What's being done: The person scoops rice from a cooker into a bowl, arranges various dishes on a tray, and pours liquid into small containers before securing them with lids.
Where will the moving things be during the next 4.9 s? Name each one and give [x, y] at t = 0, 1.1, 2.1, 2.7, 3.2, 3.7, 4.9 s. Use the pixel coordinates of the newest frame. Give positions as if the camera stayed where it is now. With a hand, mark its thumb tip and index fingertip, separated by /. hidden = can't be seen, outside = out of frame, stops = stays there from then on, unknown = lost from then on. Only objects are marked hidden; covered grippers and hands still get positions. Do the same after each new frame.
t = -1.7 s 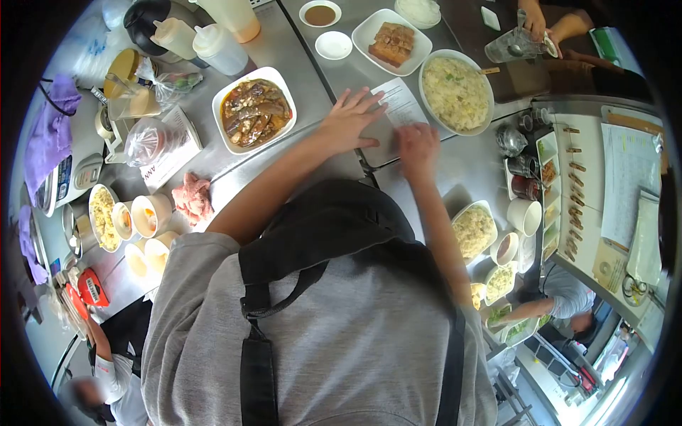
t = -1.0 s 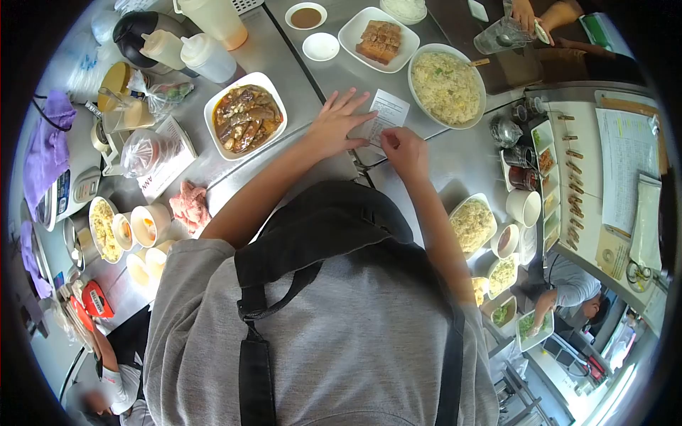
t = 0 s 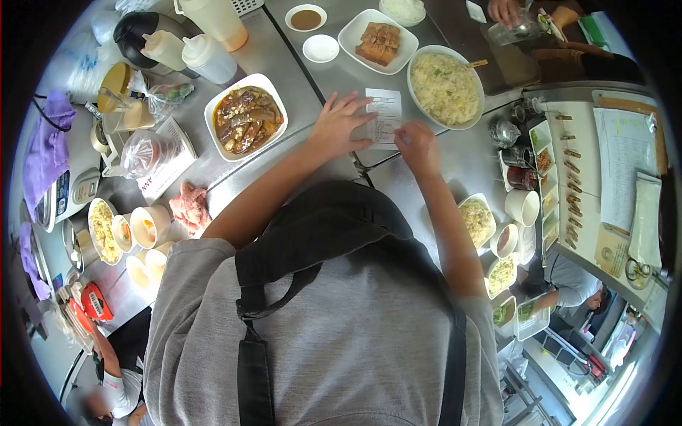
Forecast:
white paper order ticket: [384, 116] [384, 117] hidden hidden hidden [378, 129] [379, 132]
right hand: [399, 135]/[401, 133] [404, 135]/[413, 130] [392, 144]/[390, 138] [392, 143]/[389, 139] [410, 140]/[404, 136] [383, 139]/[386, 135] [397, 146]/[403, 147]

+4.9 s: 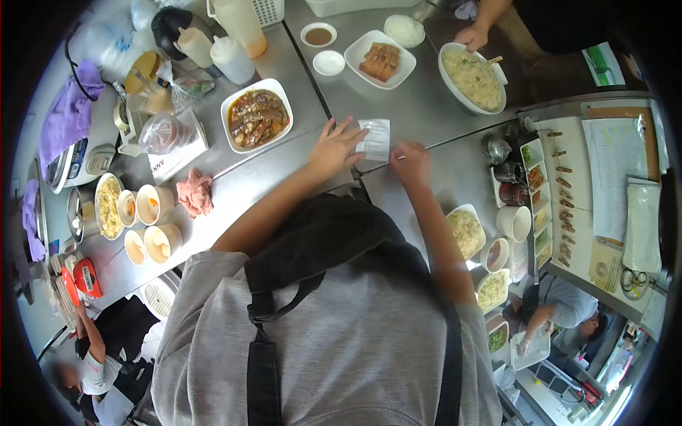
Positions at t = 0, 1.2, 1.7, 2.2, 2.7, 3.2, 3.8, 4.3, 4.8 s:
squeeze bottle of brown sauce: outside outside outside outside outside outside outside outside [369, 58]
right hand: [390, 154]/[396, 155] [394, 172]/[396, 166] [394, 169]/[395, 164] [391, 171]/[391, 166] [391, 167]/[391, 162] [344, 50]/[348, 40] outside outside [369, 69]/[361, 52]

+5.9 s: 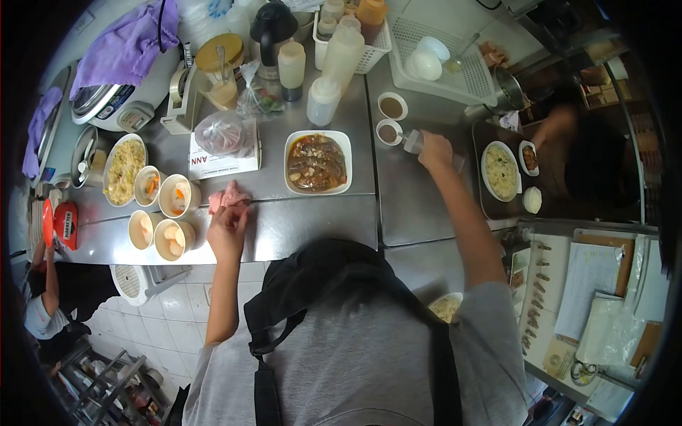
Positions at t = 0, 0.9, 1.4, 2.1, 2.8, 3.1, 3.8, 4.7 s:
squeeze bottle of brown sauce: [429, 149] [372, 31] [404, 32] hidden hidden hidden hidden hidden
wooden clothespin: [460, 180] [460, 180] [460, 180] [460, 180] [460, 180] [460, 180] hidden [404, 229]
wooden clothespin: hidden hidden hidden [531, 334] [486, 341] [461, 307] [476, 149] [476, 149]
square bowl of fried rice: [447, 308] [447, 308] [447, 308] [447, 308] [447, 308] [443, 316] [441, 315] [458, 172]
left hand: [247, 211]/[240, 214] [269, 205]/[253, 190] [279, 214]/[275, 205] [356, 236]/[352, 237] [429, 293]/[423, 291] [430, 307]/[434, 297] [458, 190]/[467, 187] [404, 232]/[408, 222]
right hand: [423, 152]/[423, 137] [360, 47]/[375, 28] [507, 189]/[496, 198] [534, 336]/[537, 334] [501, 356]/[499, 354] [480, 324]/[482, 321] [427, 340]/[440, 341] [442, 203]/[432, 200]

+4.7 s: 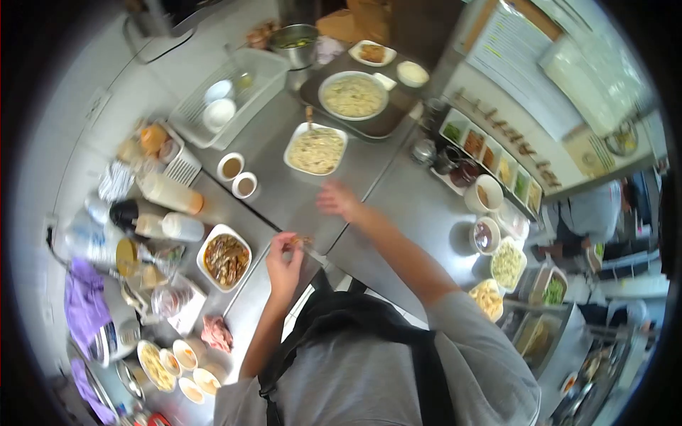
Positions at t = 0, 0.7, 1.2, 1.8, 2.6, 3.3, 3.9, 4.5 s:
translucent white squeeze bottle: [182, 228] [182, 228] [182, 228] [182, 228] [182, 228] [182, 228] [182, 228] [150, 320]
wooden clothespin: [303, 241] [464, 93] hidden hidden hidden hidden hidden hidden
square bowl of braised eggplant: [225, 259] [225, 259] [224, 258] [245, 256] [295, 192] [291, 197] stops
square bowl of yellow fried pieces: [487, 301] [487, 301] [487, 301] [479, 305] [357, 169] [353, 175] stops
pink cloth: [216, 333] [216, 333] [216, 333] [216, 333] [216, 333] [234, 316] [253, 297] [243, 299]
left hand: [301, 244]/[294, 236] [278, 288]/[284, 287] [212, 282]/[209, 278] [229, 281]/[222, 274] [266, 202]/[266, 190] [231, 304]/[229, 302] [238, 346]/[212, 336] [245, 405]/[241, 398]
right hand: [323, 182]/[323, 185] [474, 92]/[475, 87] [565, 211]/[556, 222] [475, 332]/[479, 317] [377, 185]/[370, 178] [286, 273]/[277, 271] [270, 285]/[251, 266] [165, 329]/[144, 310]

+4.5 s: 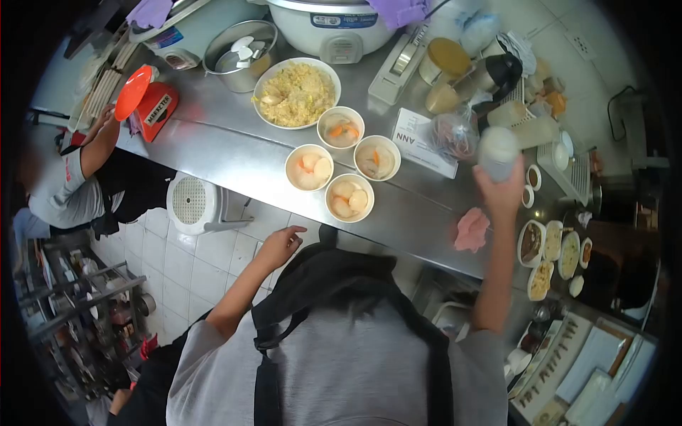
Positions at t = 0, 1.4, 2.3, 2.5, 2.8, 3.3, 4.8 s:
translucent white squeeze bottle: [498, 155] [384, 152] [415, 201] [421, 205] [524, 177] [510, 154] [510, 154]
left hand: [297, 242]/[303, 232] [246, 207]/[247, 202] [277, 226]/[271, 235] [298, 236]/[297, 241] [320, 260]/[317, 257] [380, 300]/[377, 295] [435, 327]/[435, 327]
right hand: [479, 168]/[502, 144] [385, 163]/[368, 134] [416, 210]/[401, 182] [416, 223]/[429, 186] [505, 169]/[529, 174] [462, 231]/[475, 227] [438, 318]/[442, 322]

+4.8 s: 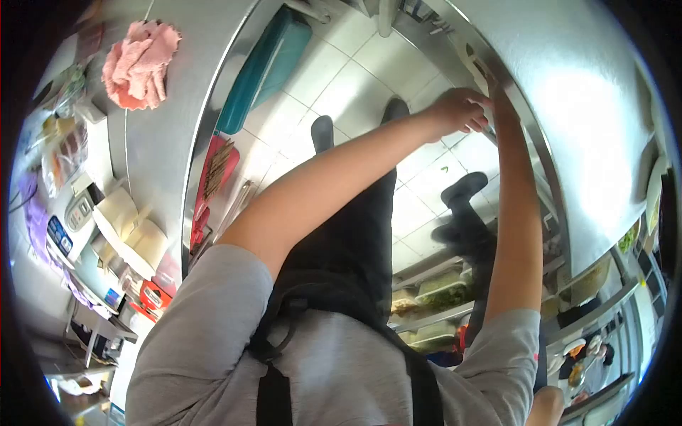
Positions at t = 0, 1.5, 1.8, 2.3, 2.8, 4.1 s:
clear plastic lid: hidden hidden [345, 237] [124, 340] [113, 332] [55, 140]
clear plastic lid: hidden hidden hidden hidden [114, 337] [108, 174]
left hand: [480, 110]/[488, 105] [494, 114]/[474, 84] [353, 299]/[361, 150] [126, 344]/[112, 311] [111, 327]/[117, 321] [121, 188]/[143, 184]
right hand: [492, 71]/[508, 69] [474, 146]/[487, 137] [345, 300]/[337, 160] [156, 349]/[93, 321] [135, 332]/[93, 327] [57, 157]/[54, 126]

